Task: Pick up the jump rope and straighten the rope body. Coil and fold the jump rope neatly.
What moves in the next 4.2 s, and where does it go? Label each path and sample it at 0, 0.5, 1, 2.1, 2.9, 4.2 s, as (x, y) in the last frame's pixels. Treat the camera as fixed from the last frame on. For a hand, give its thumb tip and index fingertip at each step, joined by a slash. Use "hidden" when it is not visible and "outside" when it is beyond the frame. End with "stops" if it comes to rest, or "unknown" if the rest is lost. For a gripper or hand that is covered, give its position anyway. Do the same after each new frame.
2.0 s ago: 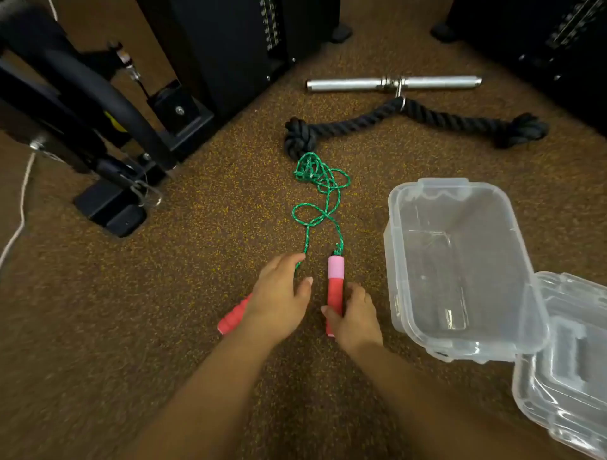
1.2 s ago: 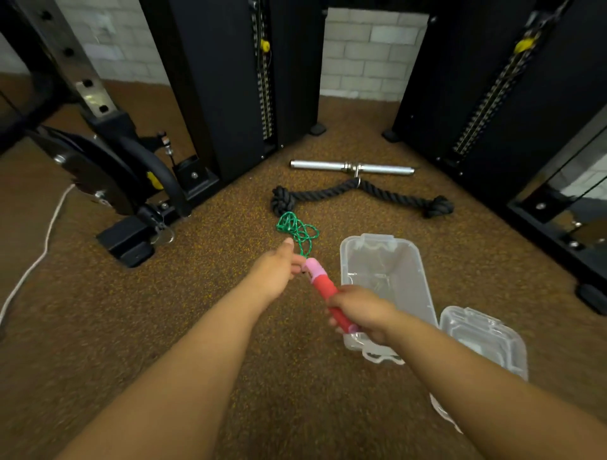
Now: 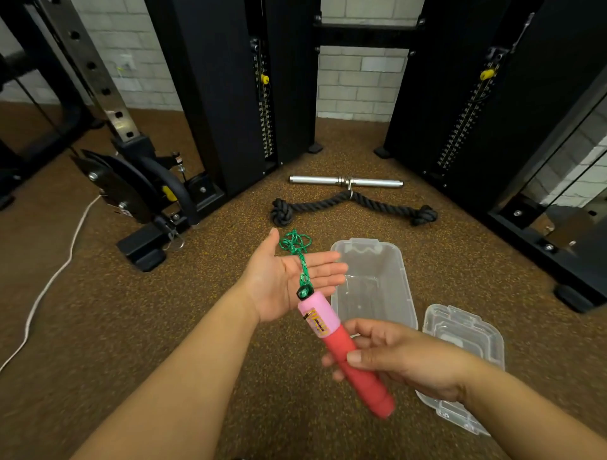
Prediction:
green jump rope with red and pink handles: (311, 302) (311, 314) (316, 322) (303, 313) (304, 310) (317, 322)
left hand: (280, 228)/(341, 265) (310, 235)/(342, 243) (346, 273)/(372, 299) (312, 245)/(341, 265) (316, 224)/(301, 254) (347, 251)/(334, 282)
right hand: (345, 359)/(325, 340) (345, 366)/(330, 349) (362, 296)/(340, 257) (320, 319)/(328, 331) (360, 263)/(355, 283) (381, 242)/(374, 261)

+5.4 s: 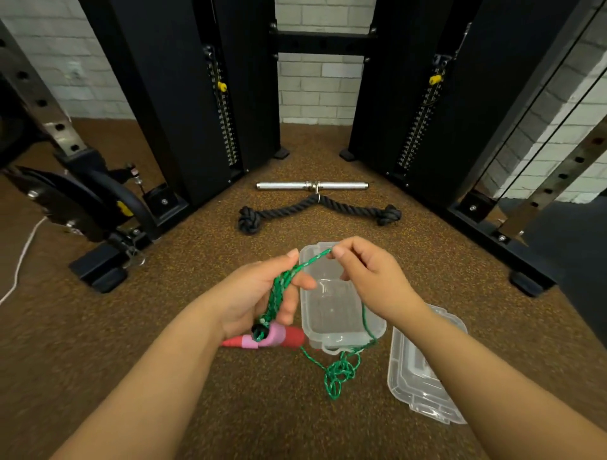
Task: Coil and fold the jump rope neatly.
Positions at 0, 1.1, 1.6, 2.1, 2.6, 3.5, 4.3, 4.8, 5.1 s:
green jump rope with red and pink handles: (271, 315) (274, 323) (273, 295) (277, 295) (291, 325) (291, 291) (282, 280) (290, 315) (280, 309)
left hand: (304, 254)/(314, 289) (314, 277)/(314, 301) (269, 228)/(291, 227) (281, 229)/(316, 286) (302, 239)/(290, 274) (297, 244)/(304, 265) (276, 235)/(298, 231) (308, 265)/(315, 310) (292, 245)/(311, 262)
right hand: (335, 246)/(327, 257) (325, 248)/(322, 266) (311, 283)/(307, 299) (300, 274)/(294, 296) (305, 265)/(283, 294) (314, 264)/(313, 277) (296, 307)/(311, 321) (322, 250)/(316, 269) (335, 245)/(325, 267)

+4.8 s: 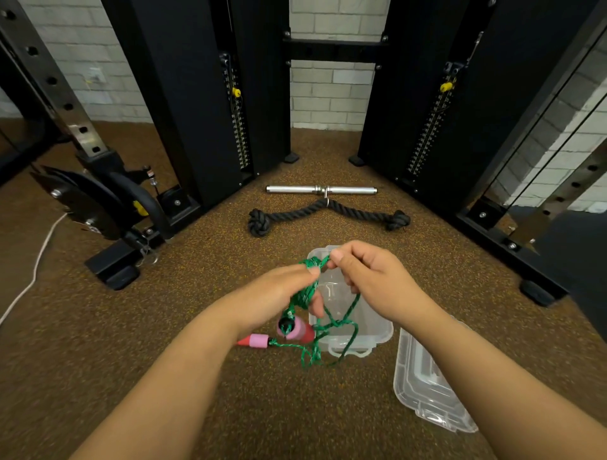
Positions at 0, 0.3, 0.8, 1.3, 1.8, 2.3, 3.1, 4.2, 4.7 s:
green jump rope with red and pink handles: (300, 313) (291, 307) (257, 269) (243, 265) (291, 304) (287, 275) (286, 286) (295, 251) (263, 266)
left hand: (319, 265)/(324, 310) (303, 245)/(321, 262) (247, 220)/(264, 230) (229, 218)/(245, 225) (303, 241)/(313, 263) (278, 225)/(313, 226) (293, 233)/(302, 257) (315, 251)/(316, 278) (258, 219)/(273, 236)
right hand: (332, 251)/(326, 269) (345, 247)/(334, 267) (346, 293)/(331, 287) (358, 307)/(353, 308) (318, 278)/(301, 265) (301, 308)/(310, 317) (347, 246)/(337, 263) (331, 245)/(329, 271) (346, 252)/(318, 253)

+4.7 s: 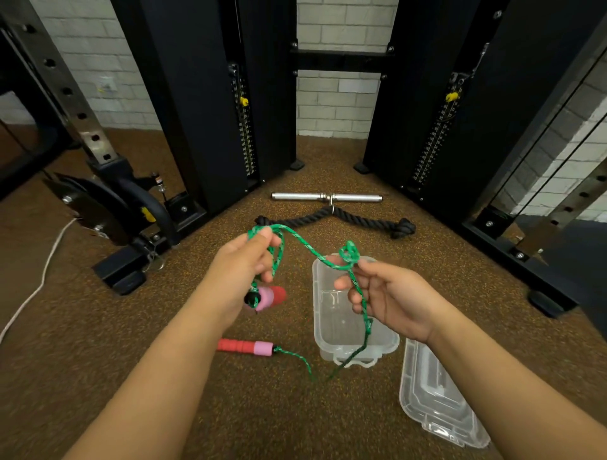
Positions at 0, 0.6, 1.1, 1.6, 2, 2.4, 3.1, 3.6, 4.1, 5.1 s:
green jump rope with red and pink handles: (270, 275) (238, 270) (294, 303) (290, 281) (300, 306) (303, 294) (295, 289) (291, 285) (302, 304) (274, 275)
left hand: (266, 229)/(281, 245) (227, 216)/(244, 232) (303, 248)/(306, 273) (279, 234)/(317, 236) (327, 268)/(333, 303) (311, 258)/(316, 281) (292, 236)/(301, 259) (289, 230)/(327, 266) (321, 259)/(321, 293) (257, 223)/(294, 230)
right hand: (354, 262)/(325, 263) (359, 292)/(361, 284) (323, 284)/(308, 282) (308, 316)/(317, 322) (346, 248)/(342, 277) (349, 251)/(324, 275) (343, 269)/(335, 275) (299, 313)/(305, 330) (339, 254)/(334, 276) (319, 305)/(301, 308)

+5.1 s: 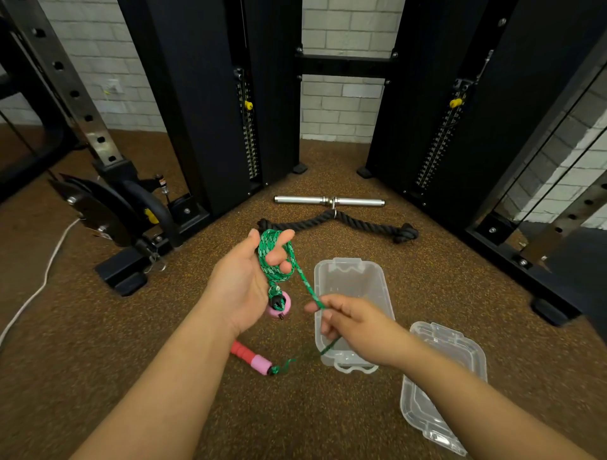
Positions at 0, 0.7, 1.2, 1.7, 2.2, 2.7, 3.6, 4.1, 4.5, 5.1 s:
green jump rope with red and pink handles: (276, 280) (306, 301) (302, 310) (288, 277) (293, 292) (303, 312) (302, 301) (275, 274) (310, 297) (319, 332)
left hand: (260, 227)/(297, 235) (320, 267)/(316, 306) (309, 252)/(299, 287) (254, 221)/(309, 237) (284, 234)/(315, 260) (324, 282)/(325, 320) (297, 242)/(310, 260) (267, 231)/(307, 246) (311, 247)/(314, 305) (324, 247)/(309, 303)
right hand: (321, 311)/(303, 313) (331, 276)/(331, 299) (335, 272)/(336, 297) (328, 290)/(324, 317) (315, 297)/(308, 315) (345, 265)/(333, 279) (347, 267)/(333, 278) (292, 323)/(293, 333) (331, 279)/(328, 281) (301, 318)/(298, 294)

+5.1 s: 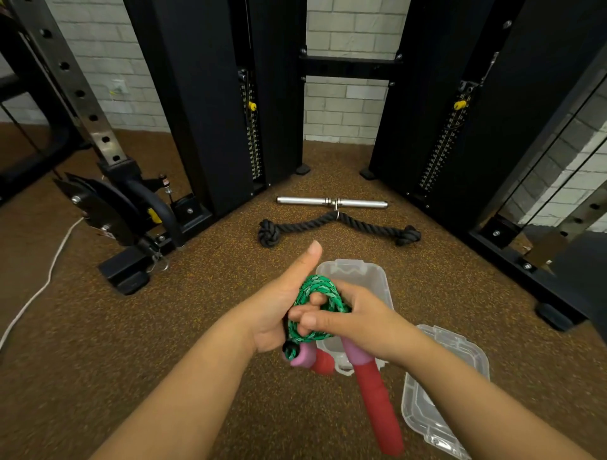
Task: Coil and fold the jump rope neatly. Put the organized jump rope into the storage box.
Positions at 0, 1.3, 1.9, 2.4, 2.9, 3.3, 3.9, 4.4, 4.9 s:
green jump rope with red and pink handles: (321, 334) (348, 282) (359, 289) (352, 309) (352, 318) (348, 318) (358, 306) (357, 322) (357, 322)
left hand: (326, 248)/(311, 305) (333, 251)/(342, 232) (351, 262)/(353, 255) (351, 289)/(352, 288) (345, 297)/(343, 297) (345, 297)/(343, 296) (349, 290)/(342, 280) (450, 353)/(464, 348) (443, 426)/(421, 391)
right hand: (302, 320)/(300, 295) (330, 326)/(328, 300) (351, 310)/(349, 302) (342, 322)/(342, 315) (346, 317)/(357, 320) (352, 321)/(367, 305) (363, 320)/(360, 312) (481, 386)/(479, 372) (478, 424)/(486, 417)

